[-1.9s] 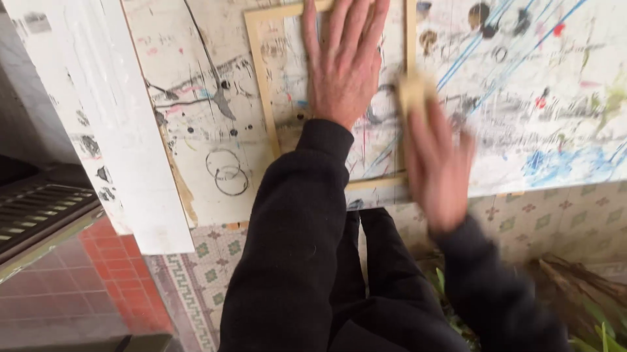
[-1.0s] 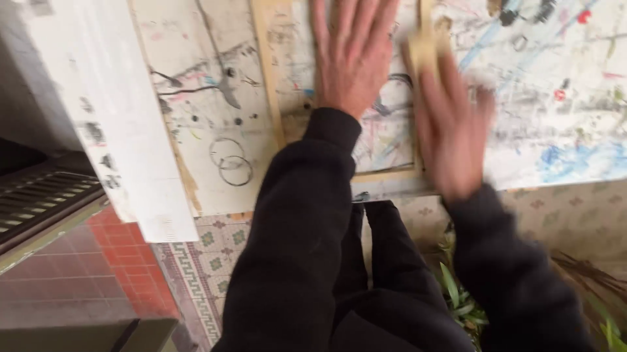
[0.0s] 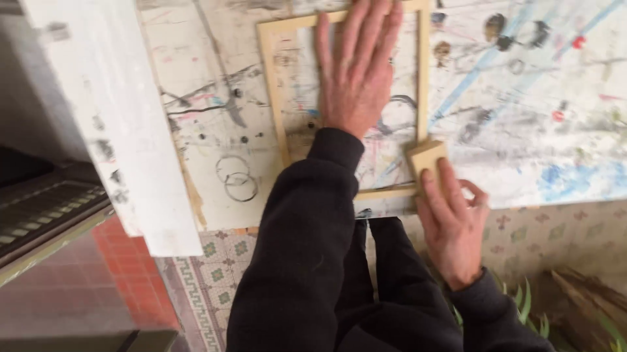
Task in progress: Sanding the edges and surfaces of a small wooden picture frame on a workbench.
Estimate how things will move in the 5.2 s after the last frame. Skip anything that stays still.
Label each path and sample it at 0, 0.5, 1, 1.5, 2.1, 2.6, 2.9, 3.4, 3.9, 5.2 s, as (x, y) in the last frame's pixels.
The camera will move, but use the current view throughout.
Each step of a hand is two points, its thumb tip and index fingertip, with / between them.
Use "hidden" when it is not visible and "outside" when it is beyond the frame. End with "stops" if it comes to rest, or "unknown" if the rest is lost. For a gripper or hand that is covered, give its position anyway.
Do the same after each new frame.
small wooden picture frame: (350, 106) (334, 105) (348, 109) (345, 109) (348, 111) (349, 105) (348, 93) (349, 101) (352, 100) (359, 128)
sanding block: (438, 191) (428, 63) (439, 130) (439, 58) (443, 60) (442, 187) (470, 47) (510, 215) (508, 219) (462, 186)
left hand: (377, 55)/(393, 3) (372, 52)/(388, 4) (378, 55)/(396, 3) (375, 64)/(395, 12) (375, 63)/(395, 13) (375, 51)/outside (373, 50)/outside (364, 32)/(381, 4) (353, 31)/(361, 7) (415, 73)/(442, 54)
right hand: (423, 173)/(429, 145) (416, 111)/(424, 79) (419, 134)/(428, 103) (420, 102)/(430, 63) (423, 113)/(434, 82) (423, 181)/(430, 155) (443, 91)/(462, 54) (499, 213)/(523, 190) (495, 217)/(519, 199) (446, 173)/(452, 148)

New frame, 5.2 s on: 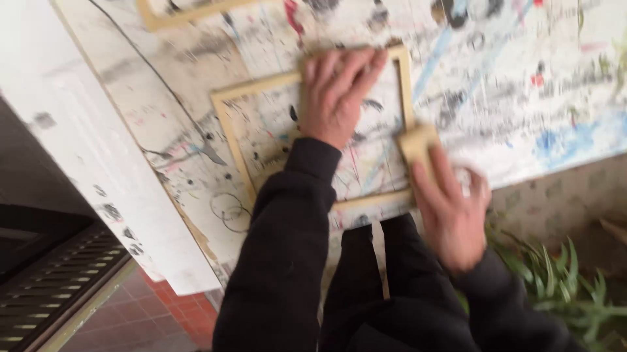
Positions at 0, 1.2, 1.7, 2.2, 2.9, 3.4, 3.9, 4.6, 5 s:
sanding block: (433, 178) (427, 156) (420, 141) (424, 195) (431, 208) (421, 108) (423, 209) (423, 206) (418, 171)
left hand: (365, 72)/(382, 49) (364, 76)/(385, 55) (359, 78)/(380, 57) (356, 74)/(379, 53) (360, 70)/(379, 50) (358, 78)/(379, 54) (359, 75)/(374, 54) (354, 68)/(371, 46) (347, 74)/(366, 51)
right hand: (415, 167)/(413, 141) (410, 160)/(409, 130) (409, 170)/(407, 145) (412, 191)/(407, 165) (418, 203)/(412, 182) (411, 151)/(406, 126) (414, 207)/(407, 184) (409, 191)/(402, 169) (408, 182)/(399, 159)

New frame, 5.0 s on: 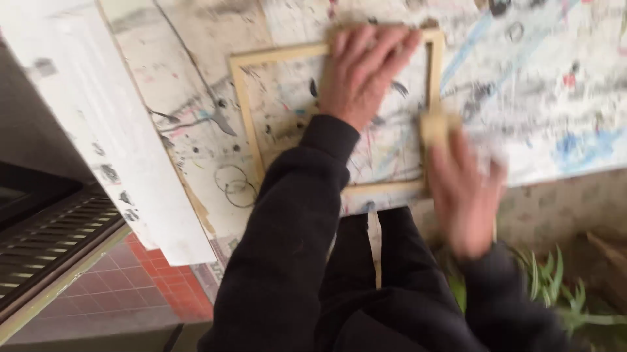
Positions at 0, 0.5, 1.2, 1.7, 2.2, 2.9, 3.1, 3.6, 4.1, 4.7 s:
small wooden picture frame: (341, 117) (347, 120) (336, 116) (365, 118) (367, 116) (371, 108) (365, 109) (369, 110) (366, 116) (369, 102)
sanding block: (453, 164) (463, 144) (539, 232) (523, 192) (496, 170) (463, 185) (461, 85) (464, 179) (465, 64) (463, 169)
left hand: (387, 51)/(416, 26) (399, 55)/(424, 33) (388, 55)/(407, 26) (304, 61)/(293, 24) (392, 42)/(407, 10) (394, 20)/outside (383, 25)/outside (387, 31)/(407, 3) (385, 34)/(410, 10) (385, 23)/outside
right hand: (438, 174)/(434, 149) (440, 156)/(445, 129) (523, 232)/(549, 212) (502, 202)/(524, 170) (468, 188)/(483, 151) (444, 174)/(444, 143) (442, 133)/(445, 97) (442, 166)/(444, 139) (447, 123)/(453, 94) (446, 159)/(446, 132)

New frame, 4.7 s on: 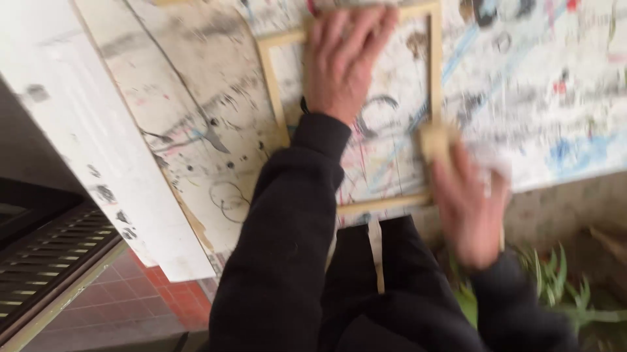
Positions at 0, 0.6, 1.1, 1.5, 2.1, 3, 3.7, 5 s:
small wooden picture frame: (357, 113) (353, 116) (358, 118) (355, 114) (348, 122) (353, 117) (353, 137) (349, 131)
sanding block: (454, 176) (450, 189) (455, 181) (451, 140) (444, 194) (564, 182) (527, 203) (463, 122)
left hand: (367, 34)/(389, 10) (364, 36)/(391, 8) (365, 34)/(390, 3) (360, 36)/(385, 9) (364, 40)/(381, 14) (361, 34)/(384, 6) (273, 141)/(254, 105) (394, 62)/(406, 46)
right hand: (436, 167)/(434, 140) (443, 182)/(437, 153) (432, 175)/(433, 150) (435, 156)/(434, 131) (430, 186)/(427, 161) (549, 184)/(576, 160) (502, 214)/(522, 190) (444, 144)/(445, 117)

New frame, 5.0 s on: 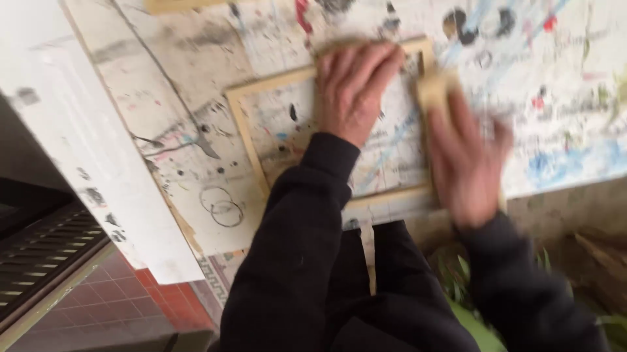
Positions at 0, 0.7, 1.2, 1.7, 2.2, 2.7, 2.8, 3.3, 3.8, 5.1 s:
sanding block: (453, 125) (444, 101) (455, 189) (446, 97) (447, 194) (449, 89) (448, 147) (449, 143) (449, 144) (452, 83)
right hand: (434, 146)/(435, 120) (429, 151)/(431, 128) (433, 177)/(434, 155) (434, 158)/(433, 132) (432, 183)/(430, 161) (433, 138)/(435, 107) (433, 164)/(435, 136) (430, 163)/(434, 140) (426, 147)/(434, 121) (427, 128)/(434, 105)

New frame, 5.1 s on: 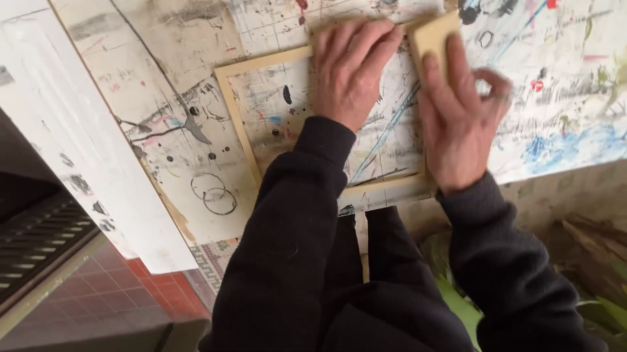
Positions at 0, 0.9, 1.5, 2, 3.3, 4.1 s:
small wooden picture frame: (333, 119) (323, 113) (321, 134) (311, 133) (448, 190) (429, 175)
sanding block: (447, 72) (439, 190) (545, 238) (498, 247) (423, 162) (419, 154)
left hand: (382, 47)/(394, 29) (375, 43)/(381, 30) (249, 170)/(220, 145) (237, 190)/(218, 176) (356, 262)/(348, 252) (343, 226)/(337, 221)
right hand: (423, 118)/(429, 95) (417, 184)/(420, 166) (576, 233)/(556, 202) (530, 223)/(491, 203) (417, 195)/(417, 168) (415, 190)/(414, 168)

